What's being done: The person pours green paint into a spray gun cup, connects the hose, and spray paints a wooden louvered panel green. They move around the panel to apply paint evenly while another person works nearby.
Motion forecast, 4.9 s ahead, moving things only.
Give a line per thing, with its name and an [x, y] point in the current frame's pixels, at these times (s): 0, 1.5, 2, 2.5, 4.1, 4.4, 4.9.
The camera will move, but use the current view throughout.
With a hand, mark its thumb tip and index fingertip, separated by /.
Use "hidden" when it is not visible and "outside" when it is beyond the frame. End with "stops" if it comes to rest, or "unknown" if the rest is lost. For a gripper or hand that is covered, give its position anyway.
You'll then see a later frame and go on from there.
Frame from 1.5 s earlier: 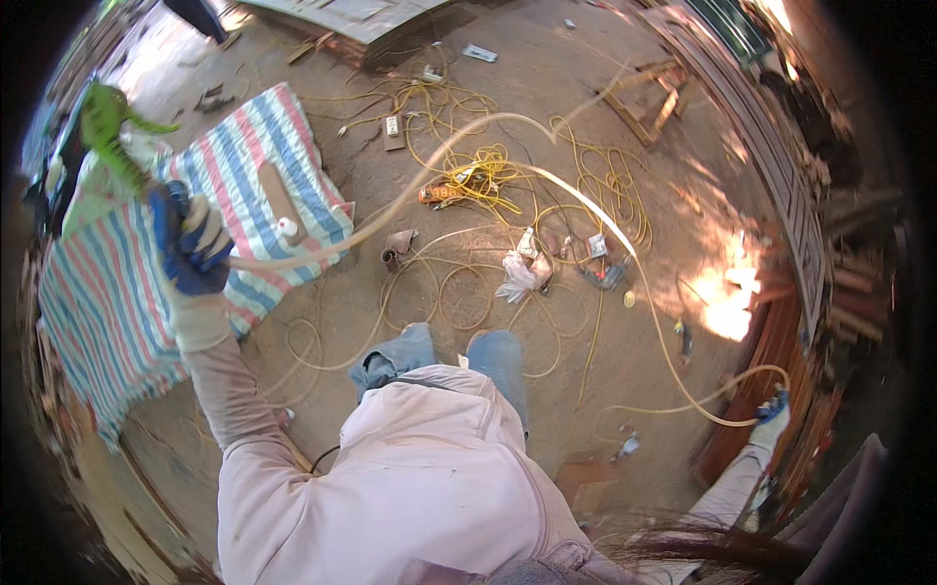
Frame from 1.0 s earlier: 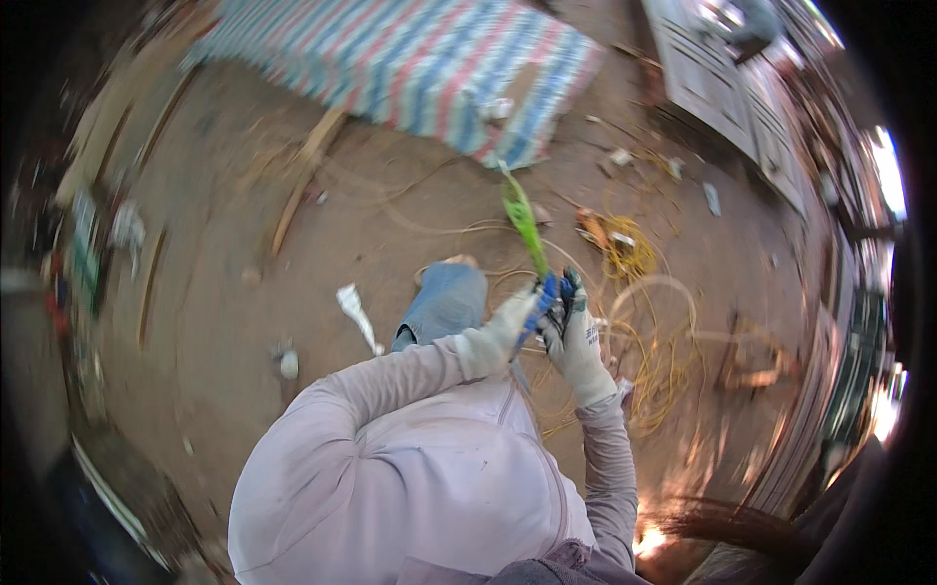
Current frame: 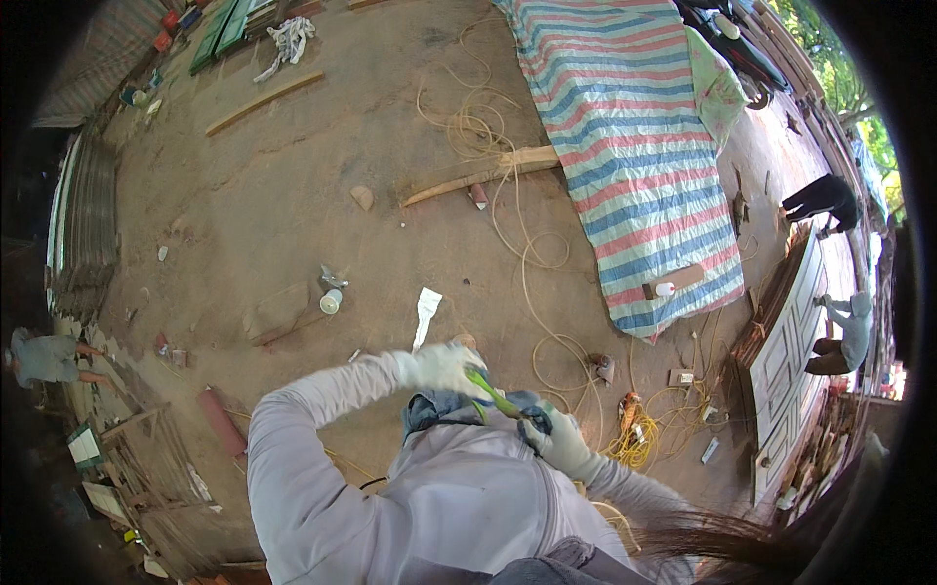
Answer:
green air blow gun: [490, 392] [473, 125] outside hidden [246, 80] [243, 26] [240, 68]
thick beige air hose: [615, 512] [523, 174] [537, 126] [520, 221] [333, 227] [309, 252] [314, 242]
thin yellow air hose: [471, 129] [476, 145] [422, 36] [270, 100] [336, 185] [299, 93] [288, 114]
left hand: [486, 406]/[478, 383] [470, 125]/[471, 122] [391, 2]/[392, 6] outside [246, 77]/[249, 80] [253, 34]/[255, 34] [245, 63]/[253, 68]
right hand: [520, 427]/[528, 418] [461, 166]/[462, 167] [472, 118]/[480, 120] [364, 140]/[366, 146] [270, 114]/[274, 112] [285, 135]/[293, 126] [274, 130]/[280, 125]

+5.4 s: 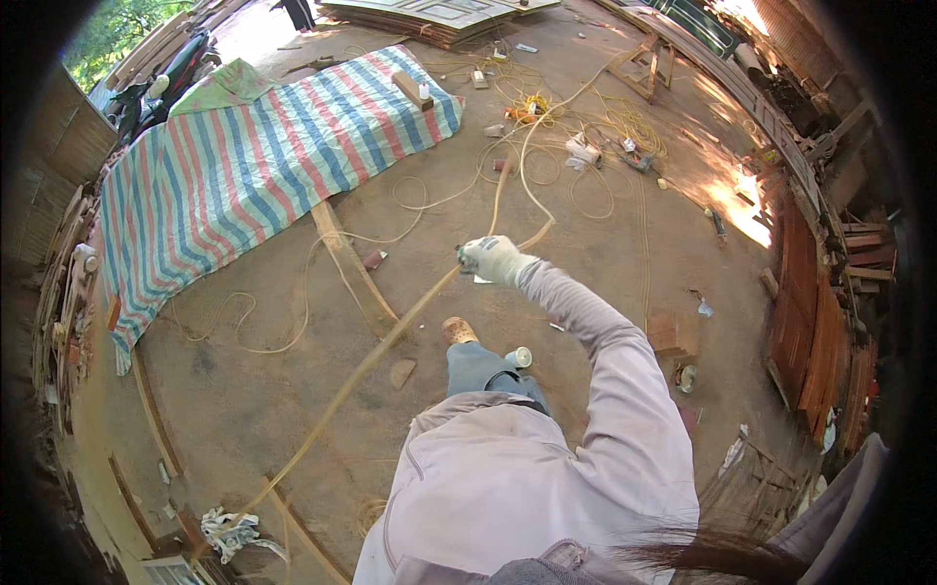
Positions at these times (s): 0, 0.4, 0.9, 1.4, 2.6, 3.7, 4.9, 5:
green air blow gun: [320, 439] [337, 411] outside [348, 401] [408, 426] [291, 314] [428, 309] [457, 295]
thick beige air hose: [530, 183] [503, 209] [487, 205] [465, 219] [500, 205] [467, 168] [442, 155] [450, 168]
thin yellow air hose: [359, 373] [281, 421] [328, 444] [367, 520] [310, 439] [339, 500] [319, 453] [323, 482]
left hand: [183, 534]/[181, 533] [339, 405]/[340, 391] outside [347, 407]/[352, 401] [408, 420]/[401, 425] [295, 302]/[293, 293] [437, 309]/[424, 308] [468, 296]/[451, 297]
right hand: [461, 274]/[462, 268] [367, 379]/[355, 374] [460, 287]/[459, 281] [389, 364]/[381, 362] [345, 323]/[345, 329] [403, 349]/[396, 345] [460, 274]/[425, 270] [484, 272]/[451, 268]

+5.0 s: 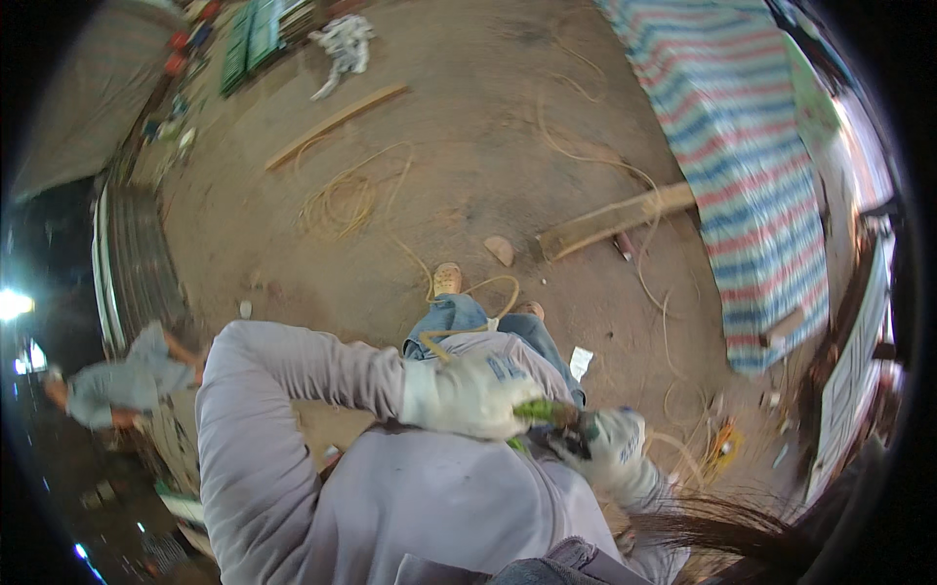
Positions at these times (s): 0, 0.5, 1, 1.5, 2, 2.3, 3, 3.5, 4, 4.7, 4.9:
green air blow gun: [536, 412] [554, 383] [312, 231] [254, 319] [290, 330] [254, 274] [170, 391] [138, 433] [140, 442] [137, 455] [147, 460]
thick beige air hose: [676, 446] [642, 376] [622, 342] [311, 497] stops
thin yellow air hose: [344, 205] [310, 199] [332, 206] [332, 206] [330, 202] [251, 214] [184, 345] [121, 391] [128, 415] [135, 438] [137, 443]
left hand: [529, 429]/[538, 401] [539, 394]/[537, 371] [318, 223]/[325, 228] [253, 316]/[262, 319] [289, 324]/[296, 329] [254, 274]/[255, 276] [169, 391]/[172, 391] [136, 430]/[141, 431] [139, 441]/[142, 440] [136, 455]/[143, 460] [152, 470]/[155, 475]
right hand: [553, 443]/[569, 412] [550, 408]/[555, 380] [600, 285]/[606, 270] [343, 205]/[352, 198] [310, 198]/[316, 203] [245, 242]/[247, 246] [127, 312]/[128, 309] [126, 413]/[124, 422] [132, 429]/[132, 432] [132, 452]/[139, 456] [143, 458]/[147, 458]

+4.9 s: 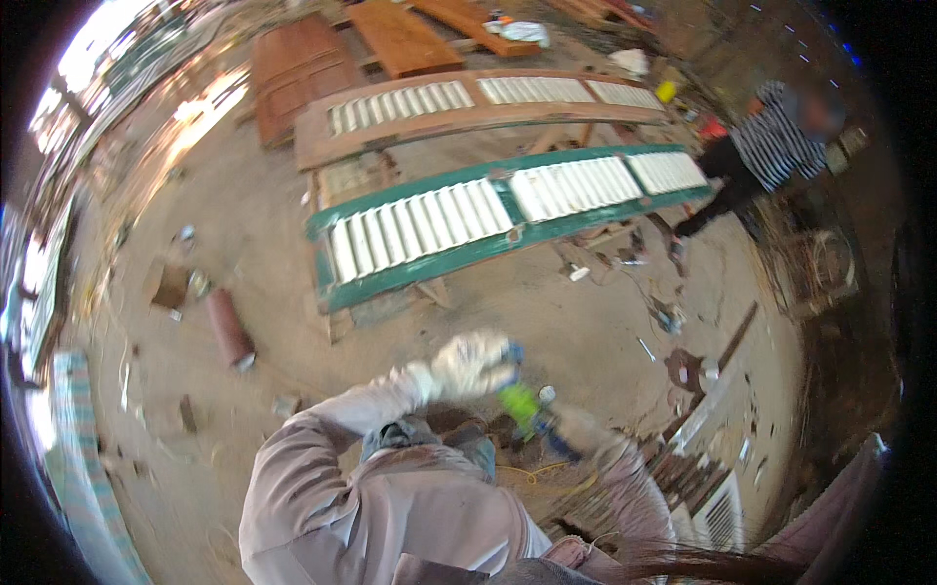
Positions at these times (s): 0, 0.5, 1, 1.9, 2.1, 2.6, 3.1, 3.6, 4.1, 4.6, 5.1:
green air blow gun: [521, 405] [513, 247] [573, 174] [715, 151] [712, 160] [589, 148] [381, 207] [623, 131] [590, 143] [551, 159] [611, 174]
thin yellow air hose: [534, 471] [602, 328] [630, 223] [728, 216] [710, 246] [589, 392] [521, 446] [557, 452] [597, 428] [604, 427] [628, 350]
left hand: [500, 370]/[504, 345] [383, 257]/[351, 256] [458, 217]/[430, 210] [650, 203]/[634, 186] [628, 201]/[613, 188] [563, 225]/[544, 214] [499, 265]/[471, 275] [566, 204]/[545, 199] [605, 227]/[594, 208] [608, 367]/[607, 374] [582, 376]/[573, 392]
right hand: [541, 413]/[539, 403] [534, 234]/[531, 231] [590, 175]/[591, 181] [716, 150]/[718, 155] [715, 153]/[710, 155] [604, 143]/[588, 141] [397, 196]/[397, 201] [618, 129]/[609, 133] [644, 122]/[636, 126] [567, 149]/[553, 152] [628, 173]/[621, 176]

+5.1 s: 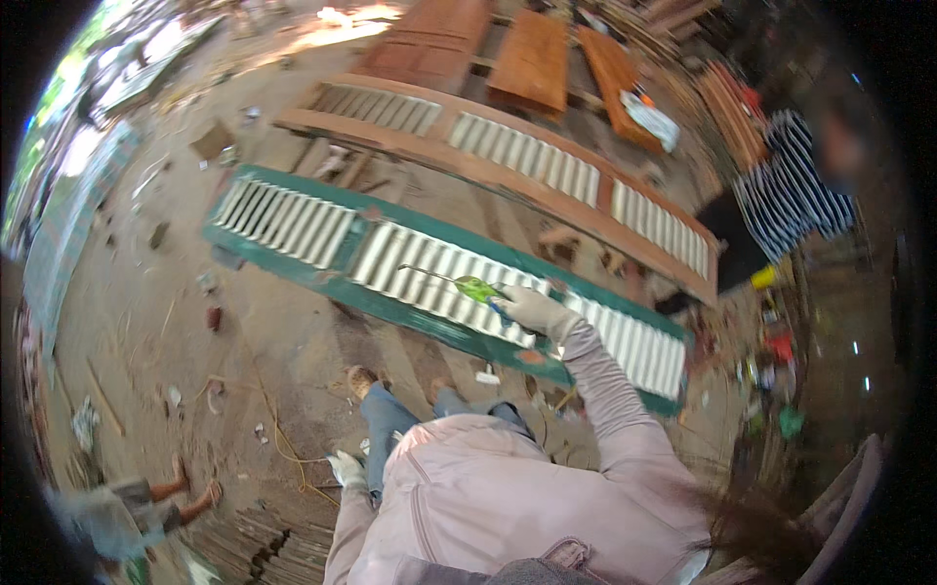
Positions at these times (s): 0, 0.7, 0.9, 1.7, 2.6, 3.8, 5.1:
green air blow gun: [476, 290] [666, 433] [582, 453] [573, 365] [578, 366] [645, 338] [647, 442]
thin yellow air hose: [286, 446] hidden hidden [609, 451] [611, 441] [659, 454] [609, 550]
left hand: [340, 447]/[330, 452] [420, 314]/[409, 321] [416, 312]/[409, 328] [413, 303]/[374, 287] [400, 313]/[369, 294] [412, 318]/[381, 296] [423, 285]/[405, 266]
right hand: [497, 303]/[501, 303] [668, 448]/[657, 455] [588, 465]/[582, 467] [574, 376]/[582, 383] [577, 377]/[584, 381] [651, 349]/[657, 350] [654, 444]/[659, 451]

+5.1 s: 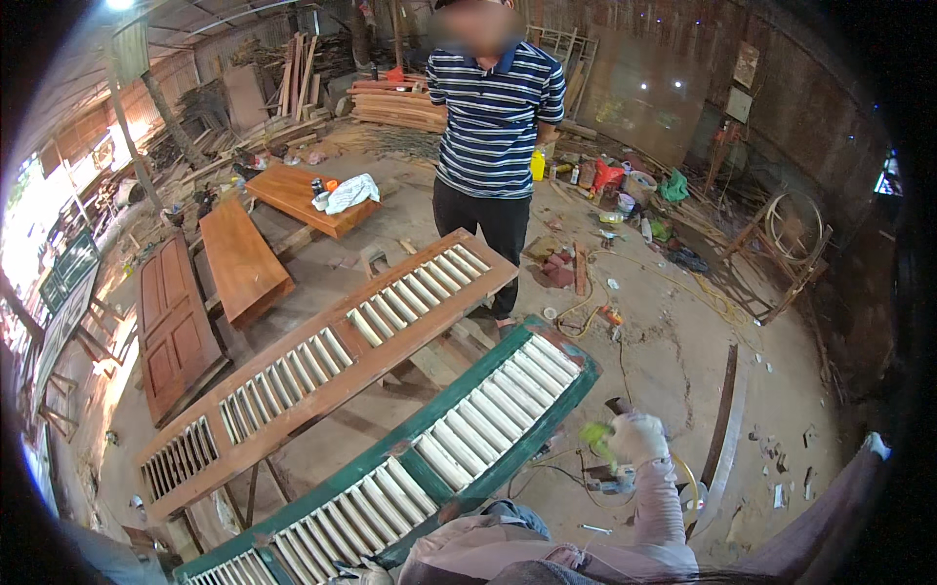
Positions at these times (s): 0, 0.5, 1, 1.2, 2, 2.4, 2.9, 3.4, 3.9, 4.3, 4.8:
green air blow gun: [597, 437] [517, 499] [440, 534] [418, 568] outside outside outside hidden hidden hidden hidden
thin yellow air hose: [691, 483] outside outside outside outside hidden hidden hidden hidden hidden hidden
left hand: [344, 535]/[319, 539] [361, 551]/[331, 559] [367, 554]/[339, 550] [392, 572]/[394, 571] outside outside unknown
right hand: [604, 434]/[616, 425] [533, 500]/[536, 482] [461, 533]/[451, 515] [431, 570]/[408, 559] outside outside outside unknown

